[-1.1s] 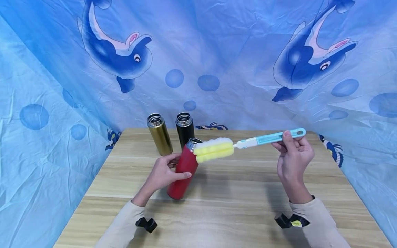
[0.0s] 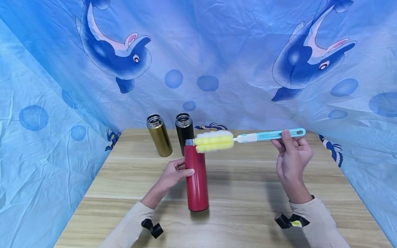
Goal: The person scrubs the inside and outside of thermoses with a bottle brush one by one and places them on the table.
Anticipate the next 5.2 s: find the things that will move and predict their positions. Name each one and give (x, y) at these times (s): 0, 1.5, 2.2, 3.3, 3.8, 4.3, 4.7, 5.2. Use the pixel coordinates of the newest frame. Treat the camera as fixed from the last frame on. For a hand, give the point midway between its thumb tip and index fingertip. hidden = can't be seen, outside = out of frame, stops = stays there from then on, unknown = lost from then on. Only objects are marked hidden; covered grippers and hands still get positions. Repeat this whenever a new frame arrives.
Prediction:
bottle brush with yellow sponge and blue handle: (248, 138) (241, 147) (243, 160) (247, 182) (247, 177) (246, 167) (244, 161) (243, 154)
right hand: (284, 132) (272, 141) (272, 153) (276, 167) (276, 164) (276, 157) (274, 154) (272, 149)

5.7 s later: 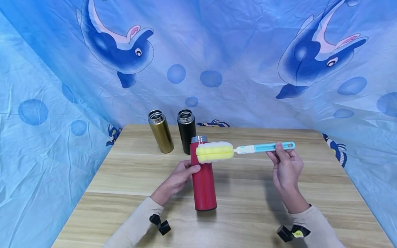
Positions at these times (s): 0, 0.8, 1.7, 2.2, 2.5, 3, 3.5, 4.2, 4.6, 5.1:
bottle brush with yellow sponge and blue handle: (246, 149) (244, 145) (245, 142) (245, 139) (244, 141) (245, 144) (246, 145) (247, 157) (247, 164) (247, 172)
left hand: (198, 168) (200, 165) (199, 166) (197, 165) (198, 163) (198, 164) (198, 165) (196, 160) stops
right hand: (277, 145) (276, 141) (276, 138) (276, 136) (276, 139) (276, 142) (276, 144) (278, 153) (277, 157) (277, 162)

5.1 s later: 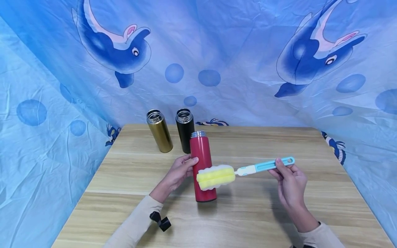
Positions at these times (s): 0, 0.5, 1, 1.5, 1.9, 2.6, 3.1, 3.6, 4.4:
bottle brush with yellow sponge and blue handle: (246, 171) (246, 175) (246, 178) (246, 179) (245, 179) (245, 176) (247, 175) (248, 171) (248, 158)
right hand: (276, 161) (276, 164) (275, 166) (276, 167) (275, 167) (274, 164) (277, 164) (278, 160) (279, 151)

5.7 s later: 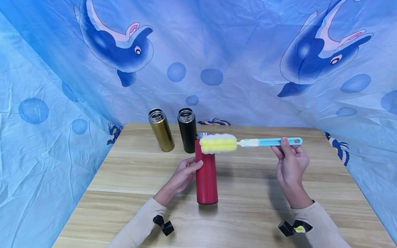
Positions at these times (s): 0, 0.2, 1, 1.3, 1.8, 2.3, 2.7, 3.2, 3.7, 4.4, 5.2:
red thermos: (206, 169) (206, 169) (206, 168) (205, 167) (204, 164) (205, 162) (206, 160) stops
bottle brush with yellow sponge and blue handle: (250, 143) (249, 142) (248, 145) (247, 151) (248, 161) (250, 172) (253, 182) (253, 190) (251, 191) (255, 190) (257, 192)
left hand: (200, 162) (200, 162) (199, 163) (198, 161) (197, 159) (198, 156) stops
right hand: (282, 140) (282, 139) (280, 143) (280, 147) (280, 154) (283, 163) (285, 171) (285, 178) (283, 180) (288, 180) (291, 182)

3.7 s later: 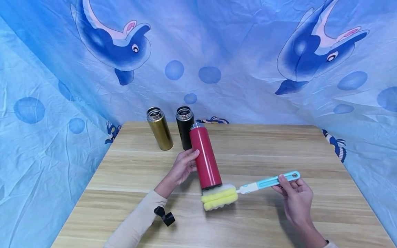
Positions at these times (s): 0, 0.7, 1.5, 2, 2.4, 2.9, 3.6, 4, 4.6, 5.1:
red thermos: (205, 156) (205, 156) (204, 157) (201, 158) (191, 158) (166, 152) (136, 138) (132, 133) stops
bottle brush with yellow sponge and blue handle: (249, 188) (253, 187) (255, 189) (264, 185) (271, 169) (277, 160) (281, 159) (284, 159) (284, 161) (285, 162)
left hand: (197, 151) (196, 151) (196, 152) (194, 153) (182, 152) (158, 148) (129, 138) (125, 133) (122, 129) (123, 130)
right hand: (280, 178) (286, 177) (288, 179) (299, 174) (309, 163) (313, 156) (316, 157) (319, 158) stops

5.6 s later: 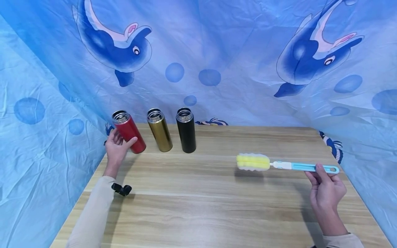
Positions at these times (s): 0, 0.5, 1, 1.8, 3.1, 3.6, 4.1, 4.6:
gold thermos: (159, 131) (159, 131) (159, 131) (160, 131) (160, 143) (169, 151) (180, 156) (186, 156)
bottle brush with yellow sponge and blue handle: (284, 165) (285, 164) (285, 165) (283, 165) (280, 150) (274, 133) (261, 123) (249, 120)
left hand: (120, 131) (124, 133) (147, 133) (156, 130) (157, 143) (167, 151) (177, 156) (183, 158)
right hand: (319, 163) (320, 163) (320, 163) (319, 163) (316, 145) (312, 124) (302, 107) (288, 100)

